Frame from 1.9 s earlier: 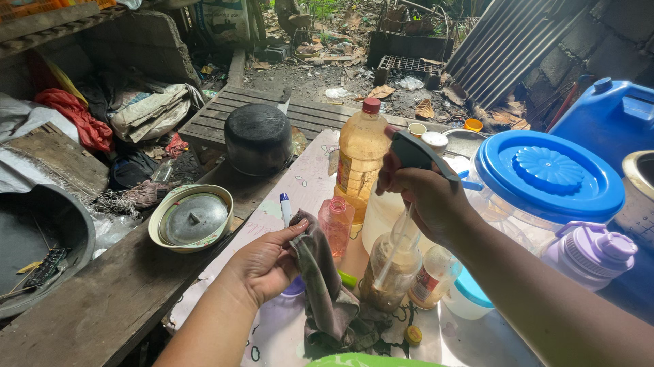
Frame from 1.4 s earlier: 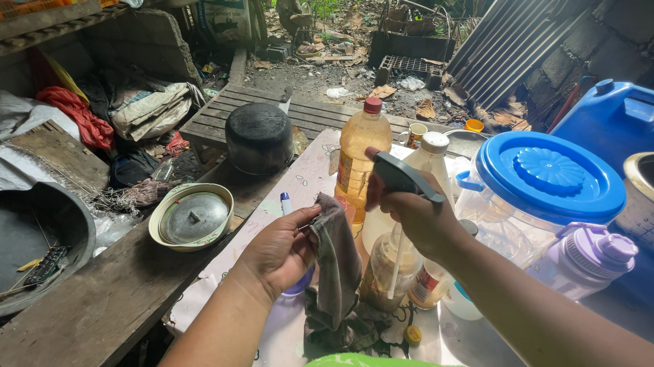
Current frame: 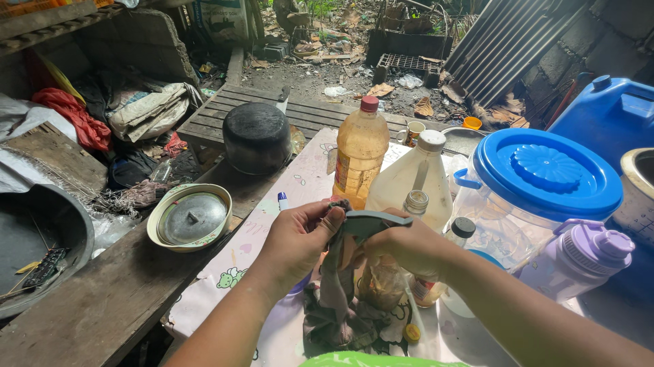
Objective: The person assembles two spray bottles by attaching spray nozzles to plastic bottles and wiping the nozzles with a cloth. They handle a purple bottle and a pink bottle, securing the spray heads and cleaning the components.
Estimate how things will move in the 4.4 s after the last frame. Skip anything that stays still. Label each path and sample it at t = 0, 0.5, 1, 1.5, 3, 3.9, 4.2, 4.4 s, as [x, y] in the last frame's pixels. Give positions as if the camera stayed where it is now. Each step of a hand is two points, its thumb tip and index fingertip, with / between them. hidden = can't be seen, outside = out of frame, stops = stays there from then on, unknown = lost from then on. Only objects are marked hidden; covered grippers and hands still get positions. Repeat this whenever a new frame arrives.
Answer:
grey spray head with pink trigger and dip tube: [370, 224] [374, 222] [354, 240] [378, 216] [382, 209] [373, 232] [373, 226] [388, 229]
dirty grey-pink cloth: [333, 277] [334, 276] [330, 288] [335, 276] [336, 277] [330, 292] [331, 287] [336, 312]
left hand: [340, 213]/[349, 215] [335, 208]/[349, 209] [329, 207]/[330, 229] [337, 207]/[345, 199] [344, 203]/[355, 208] [359, 241]/[375, 226] [354, 227]/[363, 214] [385, 233]/[390, 223]
right hand: [369, 254]/[354, 246] [375, 249]/[359, 238] [366, 258]/[343, 251] [376, 239]/[366, 224] [381, 232]/[359, 218] [365, 253]/[357, 252] [374, 248]/[362, 249] [368, 251]/[360, 247]

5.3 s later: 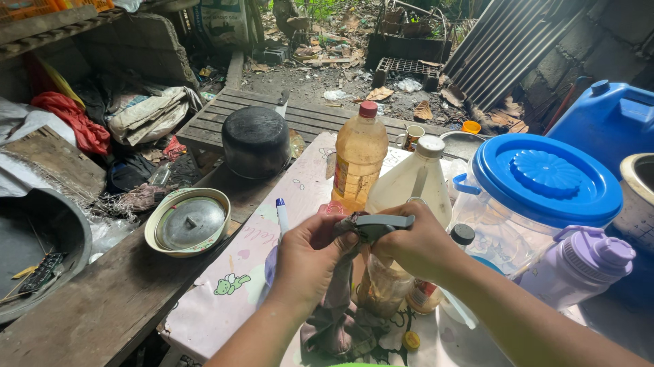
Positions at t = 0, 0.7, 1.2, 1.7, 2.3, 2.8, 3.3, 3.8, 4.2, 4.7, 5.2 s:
grey spray head with pink trigger and dip tube: [376, 225] [354, 213] [355, 202] [357, 198] [343, 231] [349, 249] [354, 269] [356, 277] [355, 216] [359, 201] [367, 204]
dirty grey-pink cloth: [336, 294] [331, 280] [326, 271] [326, 274] [319, 277] [329, 289] [334, 305] [334, 313] [328, 313] stops
left hand: [357, 236]/[354, 219] [320, 218]/[335, 221] [314, 210]/[317, 200] [322, 198]/[334, 203] [281, 207]/[301, 214] [329, 243]/[352, 225] [360, 245]/[362, 223] [360, 241]/[354, 229] [330, 220]/[327, 220] [336, 197]/[329, 210] [330, 190]/[342, 231]
right hand: [381, 251]/[369, 245] [360, 220]/[373, 225] [373, 194]/[378, 228] [368, 198]/[376, 220] [351, 229]/[371, 246] [359, 238]/[366, 267] [360, 273]/[379, 269] [352, 284]/[374, 285] [357, 220]/[374, 243] [375, 194]/[383, 227] [389, 204]/[385, 228]

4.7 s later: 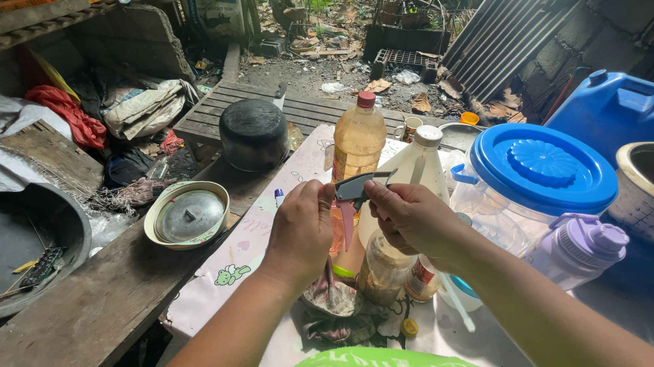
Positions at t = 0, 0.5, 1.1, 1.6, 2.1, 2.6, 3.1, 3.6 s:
grey spray head with pink trigger and dip tube: [356, 190] [364, 194] [367, 185] [359, 213] [371, 194] [371, 193] [362, 203] [367, 194]
left hand: [333, 186]/[326, 199] [327, 180]/[339, 220] [337, 183]/[333, 186] [316, 182]/[313, 224] [338, 190]/[340, 181] [333, 184]/[328, 179] [332, 172]/[326, 200] [327, 168]/[329, 192]
right hand: [372, 183]/[379, 216] [386, 193]/[382, 217] [383, 188]/[378, 215] [362, 232]/[358, 235] [383, 203]/[372, 228] [380, 207]/[372, 225] [372, 218]/[365, 238] [379, 209]/[366, 229]

